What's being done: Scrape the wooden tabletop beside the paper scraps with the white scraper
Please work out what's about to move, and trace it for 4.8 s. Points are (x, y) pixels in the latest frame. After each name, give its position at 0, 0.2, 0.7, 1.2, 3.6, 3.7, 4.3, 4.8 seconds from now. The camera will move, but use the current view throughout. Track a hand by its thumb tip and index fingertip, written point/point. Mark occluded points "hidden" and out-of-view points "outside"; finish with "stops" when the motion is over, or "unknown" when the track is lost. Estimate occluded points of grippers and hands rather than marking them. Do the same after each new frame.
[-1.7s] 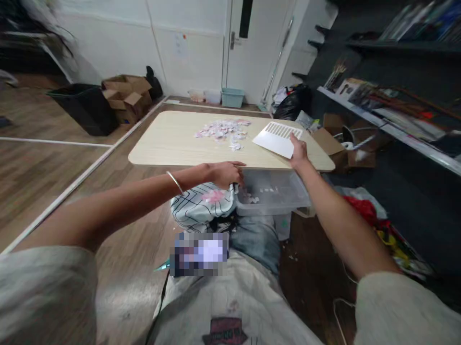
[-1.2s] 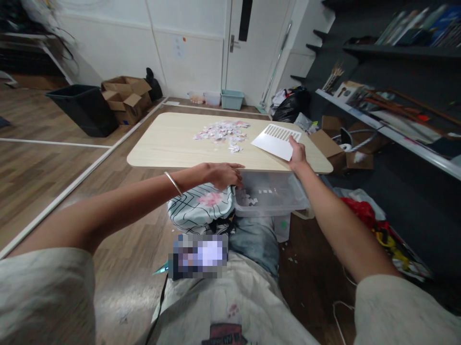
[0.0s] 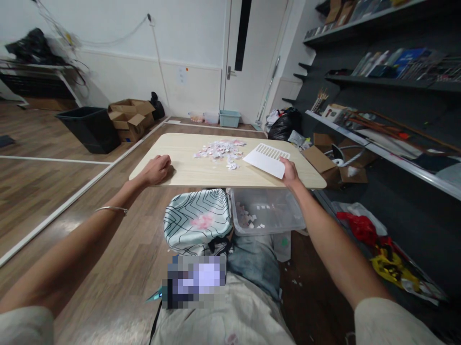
white slotted scraper: (267, 160) (259, 159) (237, 164) (242, 160) (271, 176) (274, 174) (278, 162) (277, 158)
right hand: (276, 155)/(276, 161) (267, 154)/(268, 164) (244, 158)/(252, 168) (248, 154)/(253, 163) (276, 171)/(280, 177) (280, 167)/(281, 172) (286, 160)/(283, 163) (286, 155)/(281, 160)

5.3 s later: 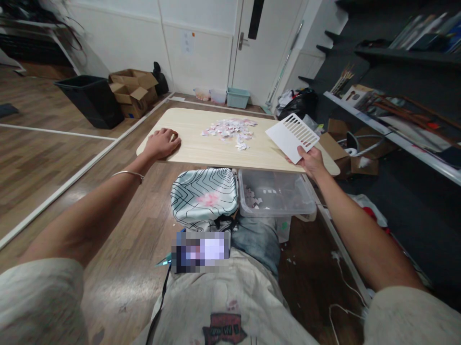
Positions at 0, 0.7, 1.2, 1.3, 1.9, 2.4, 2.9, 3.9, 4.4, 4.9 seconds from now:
white slotted scraper: (292, 137) (284, 130) (275, 135) (273, 137) (278, 137) (280, 148) (289, 151) (282, 142) (284, 136) (283, 144)
right hand: (292, 146)/(296, 146) (287, 138)/(289, 140) (281, 144)/(281, 145) (280, 145)/(280, 146) (288, 145)/(288, 145) (288, 148)/(291, 147) (290, 146)/(296, 149) (290, 145)/(293, 144) stops

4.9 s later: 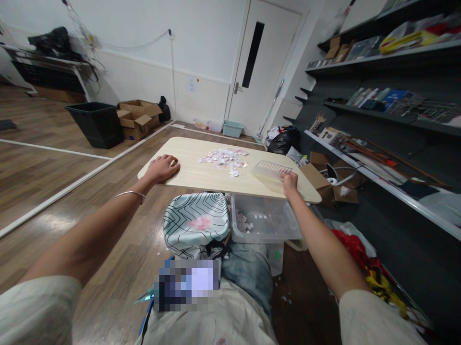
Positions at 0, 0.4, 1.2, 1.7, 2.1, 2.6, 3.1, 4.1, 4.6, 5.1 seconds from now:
white slotted scraper: (271, 172) (268, 167) (267, 175) (268, 174) (269, 173) (268, 177) (267, 177) (264, 181) (248, 191) (244, 196)
left hand: (179, 165)/(177, 163) (179, 165)/(176, 163) (178, 165)/(176, 163) (168, 177)/(166, 176) unknown
right hand: (279, 173)/(281, 174) (276, 173)/(276, 172) (277, 175)/(280, 176) (276, 176)/(277, 177) (273, 175)/(278, 181) (275, 177)/(279, 183) (273, 178)/(278, 185) (270, 182)/(275, 190) (253, 192)/(255, 201) (250, 197)/(254, 207)

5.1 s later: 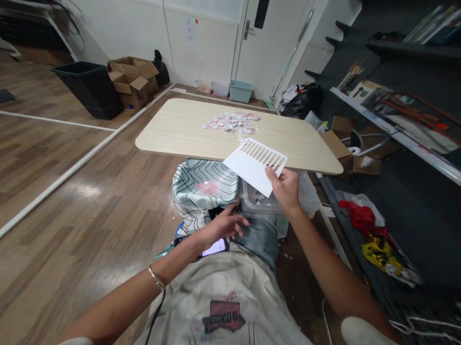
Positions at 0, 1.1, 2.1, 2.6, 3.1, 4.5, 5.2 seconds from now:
white slotted scraper: (256, 166) (279, 176) (265, 172) (261, 170) (259, 173) (311, 158) (300, 154)
right hand: (262, 166)/(266, 178) (285, 188)/(281, 190) (271, 184)/(267, 186) (265, 183)/(262, 186) (267, 183)/(263, 187) (325, 166)/(314, 168) (308, 164)/(300, 169)

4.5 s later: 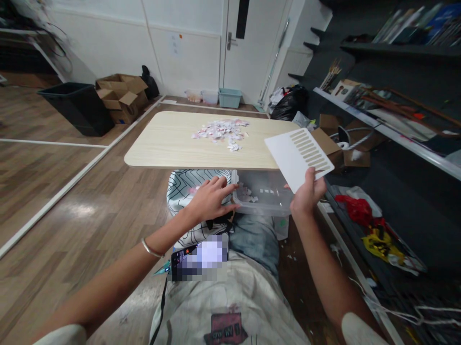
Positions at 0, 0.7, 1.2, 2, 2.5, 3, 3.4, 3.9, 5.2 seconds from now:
white slotted scraper: (298, 159) (287, 156) (279, 163) (280, 161) (288, 160) (267, 142) (256, 143) (282, 144) (266, 137)
left hand: (238, 205)/(238, 188) (239, 199)/(239, 183) (236, 201)/(241, 185) (237, 199)/(241, 183) (238, 198)/(242, 180) (170, 140)/(168, 140) (166, 141)/(164, 141) stops
right hand: (312, 165)/(303, 168) (296, 165)/(290, 170) (287, 170)/(284, 178) (286, 167)/(283, 175) (301, 165)/(294, 168) (280, 136)/(276, 140) (270, 137)/(266, 141) (297, 139)/(293, 143) (277, 132)/(277, 137)

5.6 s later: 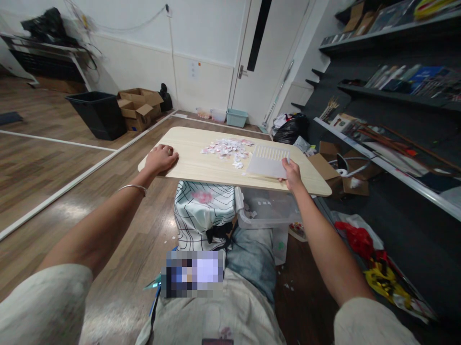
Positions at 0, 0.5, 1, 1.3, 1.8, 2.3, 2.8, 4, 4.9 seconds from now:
right hand: (280, 156)/(279, 160) (275, 158)/(275, 161) (282, 155)/(281, 159) (282, 154)/(281, 159) (282, 154)/(281, 159) (283, 154)/(281, 158) (281, 159)/(283, 161) (270, 163)/(272, 159) (273, 162)/(274, 159)

